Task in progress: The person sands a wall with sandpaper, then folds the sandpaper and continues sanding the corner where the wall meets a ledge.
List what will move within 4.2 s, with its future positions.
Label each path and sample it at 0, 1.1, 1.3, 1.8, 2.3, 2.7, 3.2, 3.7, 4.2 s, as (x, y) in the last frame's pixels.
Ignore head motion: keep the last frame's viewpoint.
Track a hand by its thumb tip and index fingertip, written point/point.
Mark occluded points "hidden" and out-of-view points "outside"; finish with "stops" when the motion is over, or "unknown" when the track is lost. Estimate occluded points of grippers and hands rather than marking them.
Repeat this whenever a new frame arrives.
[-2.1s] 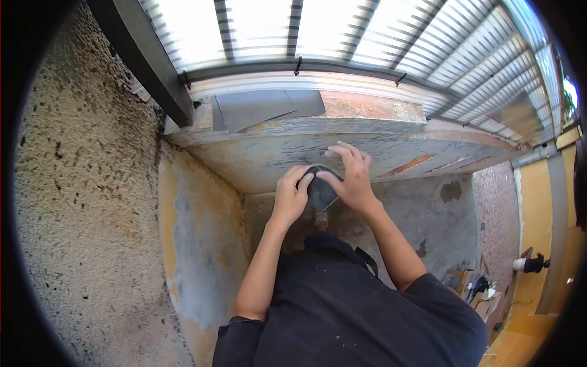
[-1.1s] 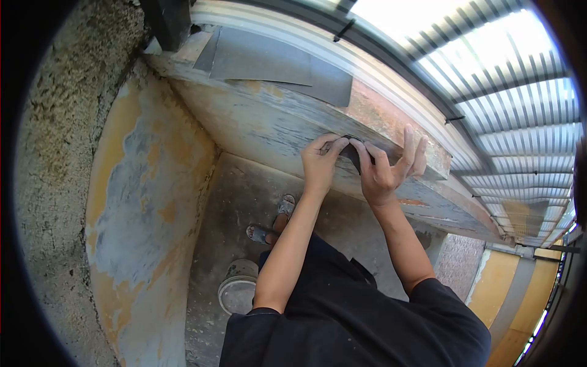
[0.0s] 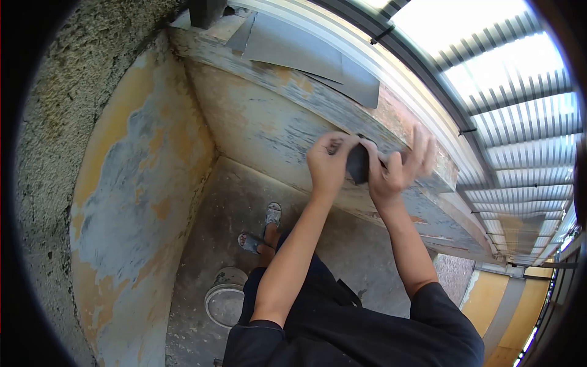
small dark piece of sandpaper: (359, 161) (363, 163) (361, 160) (363, 166) (347, 156) (344, 149) (364, 166) (367, 163) (358, 151)
left hand: (351, 136)/(347, 137) (357, 141)/(354, 142) (353, 137)/(351, 138) (357, 142)/(354, 140) (346, 135)/(345, 134) (341, 131)/(339, 130) (357, 140)/(355, 140) (361, 140)/(341, 134) (355, 132)/(324, 127)
right hand: (363, 140)/(383, 160) (368, 145)/(383, 161) (367, 142)/(384, 160) (369, 144)/(385, 163) (356, 139)/(374, 158) (352, 137)/(371, 155) (367, 144)/(385, 163) (375, 145)/(394, 165) (368, 138)/(386, 159)

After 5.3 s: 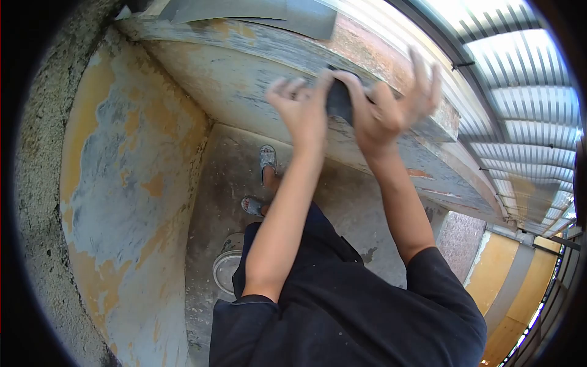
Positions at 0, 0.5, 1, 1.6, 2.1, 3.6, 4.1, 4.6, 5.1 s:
small dark piece of sandpaper: (339, 98) (346, 97) (369, 112) (336, 88) (351, 98) (341, 88) (370, 109) (386, 124) (378, 118)
left hand: (336, 77)/(293, 78) (338, 73)/(291, 77) (354, 85)/(308, 86) (332, 68)/(282, 74) (339, 71)/(288, 77) (336, 64)/(278, 71) (359, 78)/(302, 78) (375, 94)/(323, 90) (366, 87)/(315, 87)
right hand: (347, 80)/(373, 101) (352, 79)/(381, 100) (366, 87)/(390, 108) (344, 71)/(369, 91) (353, 74)/(381, 95) (355, 76)/(381, 93) (379, 87)/(400, 108) (390, 101)/(410, 120) (385, 97)/(406, 116)

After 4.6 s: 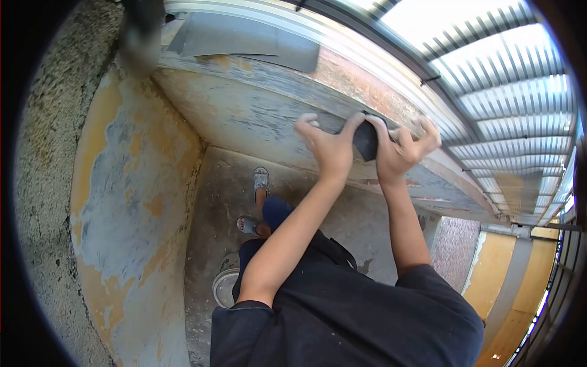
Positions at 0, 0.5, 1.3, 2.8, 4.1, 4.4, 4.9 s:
small dark piece of sandpaper: (366, 139) (359, 134) (348, 123) (323, 119) (329, 121) (301, 109) (315, 113)
left hand: (356, 113)/(310, 113) (347, 108)/(303, 111) (340, 103)/(303, 107) (306, 90)/(269, 98) (313, 93)/(280, 101) (290, 81)/(259, 94) (297, 85)/(262, 97)
right hand: (368, 119)/(387, 133) (363, 116)/(383, 130) (357, 111)/(377, 125) (320, 96)/(346, 106) (327, 97)/(353, 109) (304, 83)/(334, 98) (316, 90)/(344, 104)

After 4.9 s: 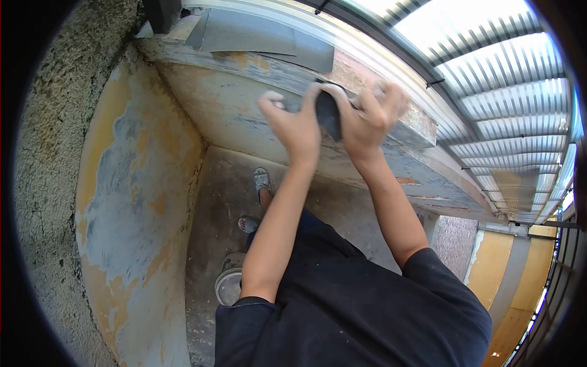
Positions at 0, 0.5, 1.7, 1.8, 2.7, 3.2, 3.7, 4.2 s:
small dark piece of sandpaper: (328, 112) (332, 117) (338, 117) (337, 115) (318, 108) (305, 99) (320, 110) (344, 122)
left hand: (311, 85)/(276, 95) (313, 86)/(278, 95) (321, 89)/(286, 96) (318, 86)/(283, 93) (307, 80)/(269, 88) (293, 76)/(256, 87) (303, 83)/(269, 93) (328, 92)/(292, 97)
right hand: (330, 90)/(356, 103) (332, 91)/(360, 107) (336, 95)/(364, 110) (336, 93)/(363, 109) (324, 83)/(353, 100) (309, 81)/(338, 92) (323, 87)/(349, 102) (346, 98)/(369, 112)

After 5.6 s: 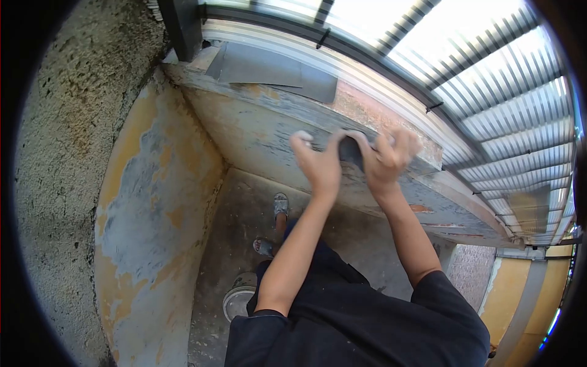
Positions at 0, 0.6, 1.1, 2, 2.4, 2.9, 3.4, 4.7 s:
small dark piece of sandpaper: (350, 151) (348, 149) (355, 156) (331, 140) (354, 186) (353, 207) (328, 188) (285, 184)
left hand: (337, 131)/(311, 137) (335, 127)/(308, 133) (340, 129)/(313, 134) (316, 124)/(290, 133) (356, 129)/(318, 131) (322, 124)/(298, 132) (304, 175)/(313, 184) (275, 171)/(274, 163)
right hand: (352, 136)/(373, 148) (351, 132)/(373, 144) (357, 135)/(377, 147) (335, 125)/(360, 135) (355, 174)/(377, 188) (369, 192)/(384, 209) (334, 209)/(348, 209) (299, 176)/(302, 170)

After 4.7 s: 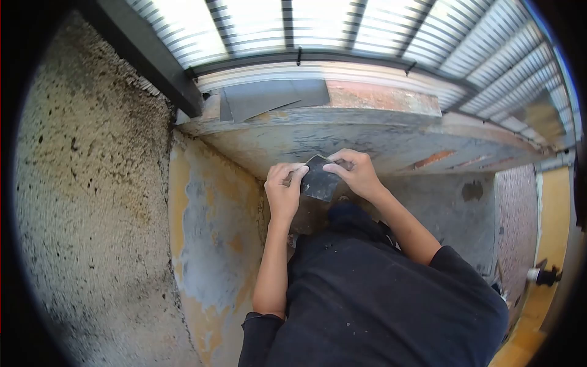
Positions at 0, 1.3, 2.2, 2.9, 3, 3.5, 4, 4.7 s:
small dark piece of sandpaper: (319, 179) (342, 136) (345, 136) (336, 134) (352, 136) (353, 135) (348, 135) (353, 135)
left hand: (307, 172)/(304, 166) (326, 126)/(324, 129) (330, 126)/(327, 130) (325, 126)/(321, 131) (335, 126)/(331, 131) (336, 125)/(333, 131) (331, 126)/(327, 133) (338, 125)/(335, 130)
right hand: (328, 168)/(328, 163) (342, 124)/(355, 129) (347, 124)/(359, 131) (342, 123)/(354, 132) (352, 124)/(363, 133) (351, 123)/(364, 131) (347, 124)/(361, 132) (354, 122)/(367, 132)

